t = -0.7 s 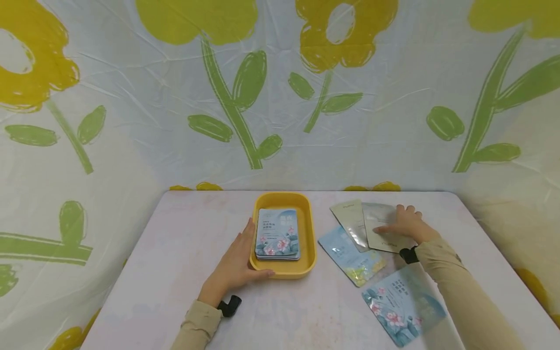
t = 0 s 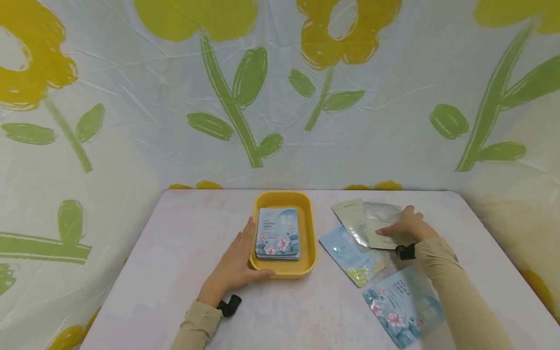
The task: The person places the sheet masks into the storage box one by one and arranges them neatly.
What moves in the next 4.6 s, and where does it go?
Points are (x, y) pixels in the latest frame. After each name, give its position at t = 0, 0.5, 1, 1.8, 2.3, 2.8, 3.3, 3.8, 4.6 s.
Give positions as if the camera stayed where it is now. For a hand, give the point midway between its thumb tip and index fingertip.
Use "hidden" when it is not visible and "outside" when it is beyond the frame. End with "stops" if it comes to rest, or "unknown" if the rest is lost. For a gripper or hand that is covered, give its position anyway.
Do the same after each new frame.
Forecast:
silvery beige sheet mask packet: (386, 227) (386, 225) (392, 218) (366, 206) (336, 205) (297, 217) (283, 224) (276, 233) (277, 234)
right hand: (405, 221) (400, 216) (405, 210) (379, 195) (349, 194) (312, 207) (299, 216) (293, 226) (294, 223)

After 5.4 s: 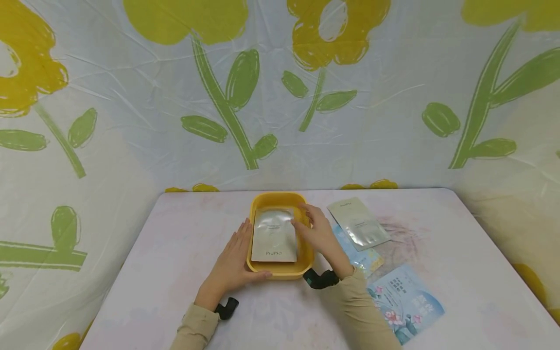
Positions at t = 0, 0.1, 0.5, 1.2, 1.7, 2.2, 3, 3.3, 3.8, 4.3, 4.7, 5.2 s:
silvery beige sheet mask packet: (359, 224) (359, 224) (359, 224) (359, 224) (358, 223) (357, 226) (363, 227) (366, 228) (367, 224) (360, 212) (350, 206) (328, 203)
right hand: (306, 213) (313, 211) (340, 208) (368, 218) (367, 222) (370, 224) (379, 223) (383, 227) (386, 219) (380, 205) (371, 198) (351, 196)

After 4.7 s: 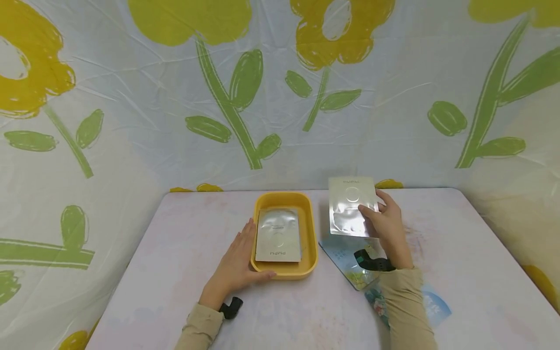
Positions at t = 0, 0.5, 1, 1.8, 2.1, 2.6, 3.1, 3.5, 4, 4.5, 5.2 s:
silvery beige sheet mask packet: (353, 206) (331, 204) (305, 207) (279, 228) (278, 230) stops
right hand: (375, 198) (355, 196) (332, 201) (306, 220) (303, 224) (302, 224) (317, 215) (345, 210) (368, 232) (362, 249) (361, 244)

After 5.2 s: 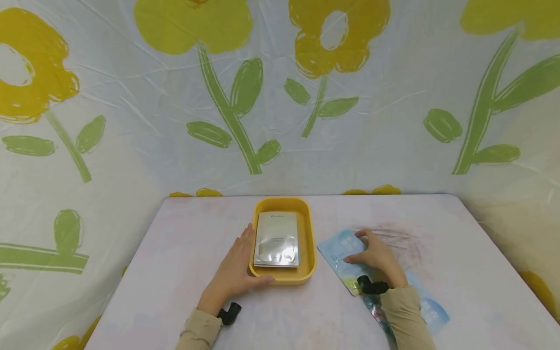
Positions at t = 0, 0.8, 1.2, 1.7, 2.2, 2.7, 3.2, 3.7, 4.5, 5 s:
light blue mask packet with yellow flowers: (351, 262) (350, 258) (350, 253) (350, 245) (346, 238) (345, 226) (328, 221) (302, 220) (275, 232) (276, 235)
right hand: (360, 248) (361, 242) (363, 239) (366, 234) (366, 227) (366, 214) (352, 208) (327, 211) (300, 224) (296, 228)

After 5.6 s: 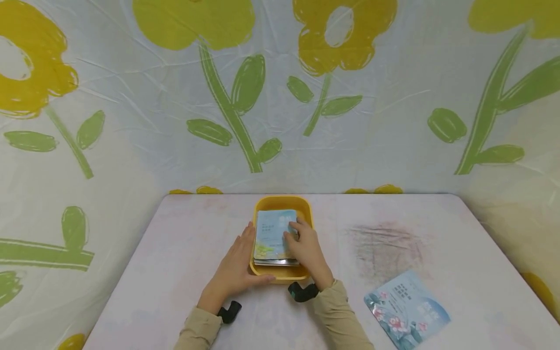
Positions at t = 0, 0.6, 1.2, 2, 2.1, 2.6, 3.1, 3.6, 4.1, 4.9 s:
blue mask packet with pink lotus: (407, 310) (407, 310) (407, 310) (407, 310) (407, 310) (410, 322) (409, 321) (397, 308) (384, 285) (360, 246)
right hand: (296, 227) (298, 224) (330, 229) (387, 272) (391, 283) (391, 303) (390, 299) (383, 281) (379, 258) (376, 229)

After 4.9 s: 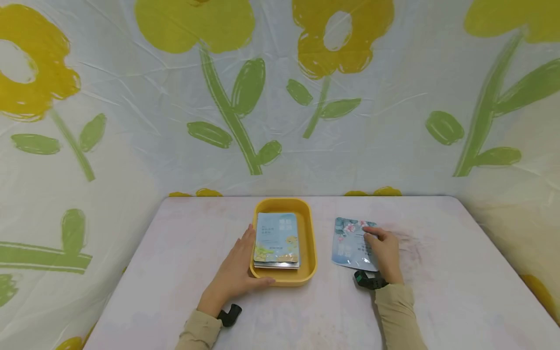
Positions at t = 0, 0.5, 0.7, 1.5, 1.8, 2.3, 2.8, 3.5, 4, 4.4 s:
blue mask packet with pink lotus: (357, 244) (352, 237) (350, 236) (338, 228) (325, 227) (304, 223) (279, 230) (276, 235) stops
right hand: (376, 231) (373, 228) (371, 226) (362, 225) (349, 221) (324, 212) (297, 215) (294, 222) (293, 220) (283, 227)

